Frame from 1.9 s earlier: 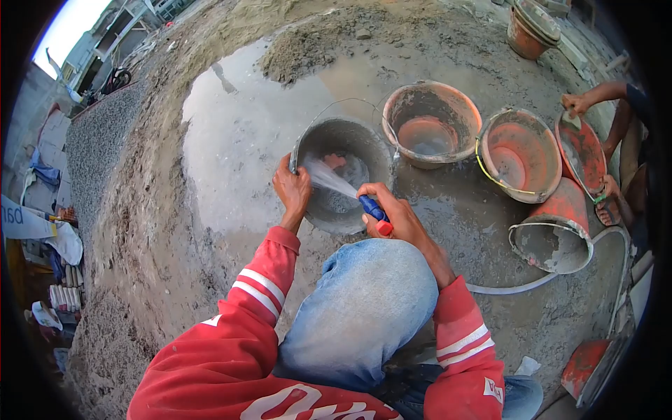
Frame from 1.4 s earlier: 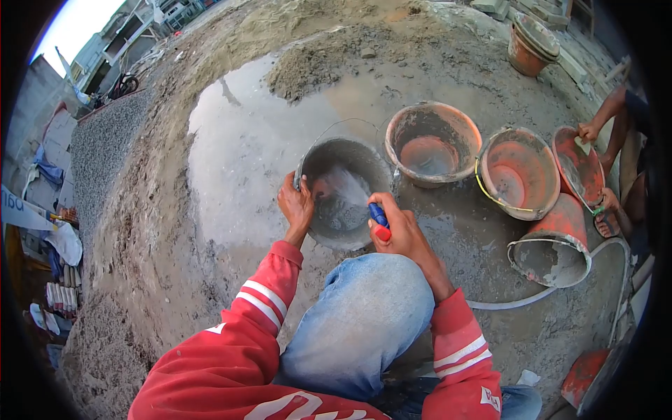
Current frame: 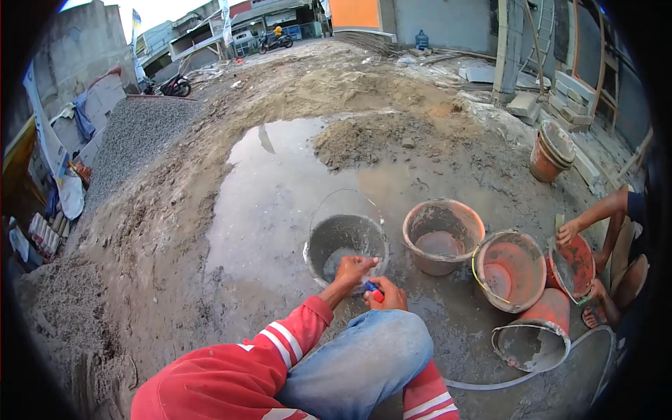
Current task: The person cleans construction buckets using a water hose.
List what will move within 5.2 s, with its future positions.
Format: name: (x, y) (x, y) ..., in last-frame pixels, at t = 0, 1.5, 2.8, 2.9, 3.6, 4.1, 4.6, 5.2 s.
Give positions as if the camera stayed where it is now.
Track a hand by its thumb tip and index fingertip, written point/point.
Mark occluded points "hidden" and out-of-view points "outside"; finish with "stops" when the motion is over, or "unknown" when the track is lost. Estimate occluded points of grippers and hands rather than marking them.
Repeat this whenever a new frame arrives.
cement-coated bucket: (345, 248) (351, 210) (366, 206) (367, 204) (368, 205) (371, 208) (373, 197) (370, 196)
hose with blue and red spray nozzle: (374, 290) (407, 285) (421, 280) (423, 281) (424, 282) (419, 281) (408, 285) (420, 286)
left hand: (373, 259)/(372, 265) (320, 197)/(314, 202) (333, 196)/(330, 202) (334, 196)/(331, 202) (336, 201)/(332, 205) (340, 201)/(334, 209) (335, 192)/(328, 202) (333, 182)/(319, 201)
right hand: (366, 294)/(373, 281) (400, 282)/(403, 274) (416, 274)/(420, 264) (417, 274)/(422, 264) (417, 276)/(423, 266) (415, 275)/(420, 265) (403, 281)/(406, 273) (412, 280)/(413, 272)

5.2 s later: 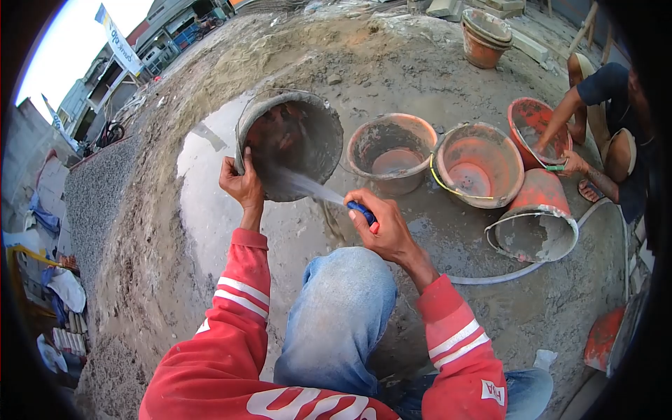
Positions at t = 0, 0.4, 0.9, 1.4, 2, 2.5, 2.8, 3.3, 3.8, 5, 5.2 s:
cement-coated bucket: (289, 145) (282, 143) (288, 152) (299, 161) (307, 167) (300, 169) (297, 169) (283, 151) (286, 150) (311, 201) (289, 193)
hose with blue and red spray nozzle: (364, 214) (362, 209) (363, 215) (362, 217) (360, 220) (380, 204) (379, 204) (362, 218) (367, 217) (333, 230) (321, 238)
left hand: (246, 149)/(241, 172) (246, 149)/(242, 169) (250, 163)/(246, 176) (258, 168)/(256, 177) (265, 173)/(262, 181) (265, 173)/(264, 176) (265, 175)/(264, 174) (257, 164)/(253, 170) (240, 165)/(235, 177) (271, 207)/(264, 206) (277, 212)/(265, 199)
right hand: (353, 212)/(351, 203) (353, 208)/(352, 199) (353, 213)/(353, 201) (352, 215)/(352, 202) (351, 218)/(349, 205) (370, 200)/(370, 188) (370, 201)/(369, 188) (354, 214)/(352, 203) (356, 215)/(353, 205) (325, 232)/(325, 217) (313, 244)/(316, 228)

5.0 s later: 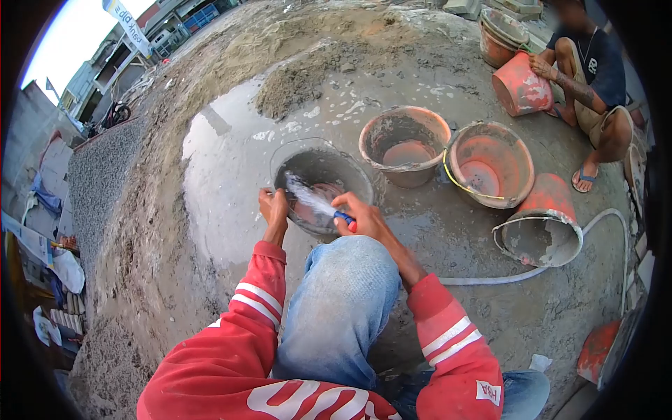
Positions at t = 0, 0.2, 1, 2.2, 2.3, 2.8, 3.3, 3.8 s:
cement-coated bucket: (320, 189) (299, 179) (303, 187) (303, 187) (303, 187) (322, 179) (311, 169) (305, 149)
hose with blue and red spray nozzle: (345, 219) (332, 226) (329, 223) (343, 201) (347, 198) (346, 201) (350, 203) (352, 208)
left hand: (280, 192)/(272, 191) (286, 197)/(275, 184) (331, 216)/(330, 208) (312, 217)/(328, 225) (282, 219)/(289, 228) (284, 190)/(279, 180) (281, 184)/(279, 157) (264, 162)/(263, 132)
right hand: (337, 221)/(338, 205) (324, 232)/(328, 216) (322, 228)/(330, 212) (339, 210)/(345, 190) (344, 206)/(348, 187) (338, 201)/(342, 191) (341, 207)/(345, 194) (343, 211)/(344, 196)

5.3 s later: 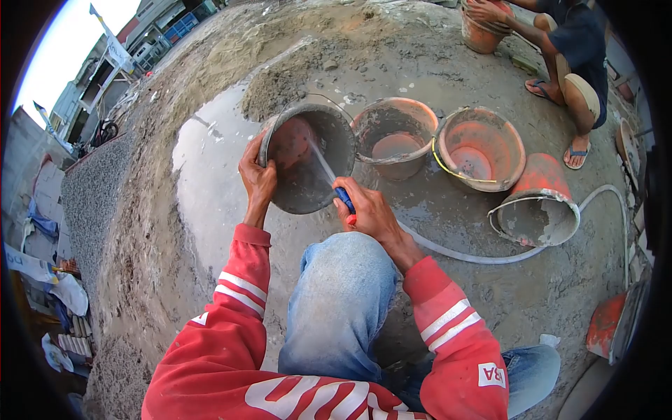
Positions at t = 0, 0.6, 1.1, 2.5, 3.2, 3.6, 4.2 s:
cement-coated bucket: (307, 157) (315, 157) (311, 152) (320, 153) (324, 159) (328, 162) (325, 153)
hose with blue and red spray nozzle: (344, 201) (346, 203) (338, 213) (339, 210) (349, 192) (347, 200) (342, 203)
right hand: (337, 203)/(339, 188) (338, 205)/(338, 189) (331, 217)/(330, 202) (333, 214)/(331, 197) (342, 192)/(346, 179) (340, 202)/(340, 186) (334, 205)/(338, 191)

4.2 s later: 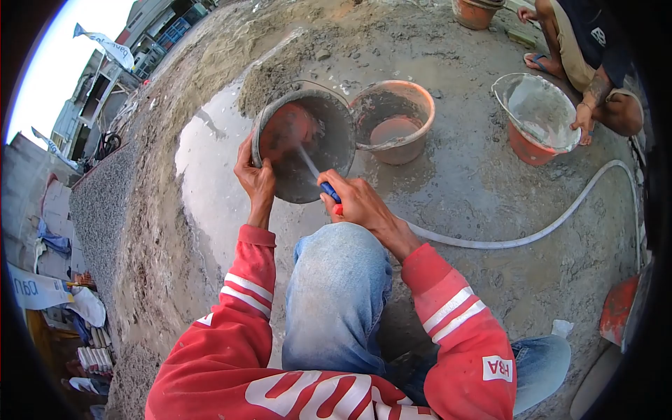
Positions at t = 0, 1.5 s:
cement-coated bucket: (304, 145) (332, 166)
hose with blue and red spray nozzle: (332, 194) (317, 206)
left hand: (263, 160)/(257, 133) (331, 192)/(332, 169)
right hand: (325, 197)/(327, 182) (311, 216)/(323, 188)

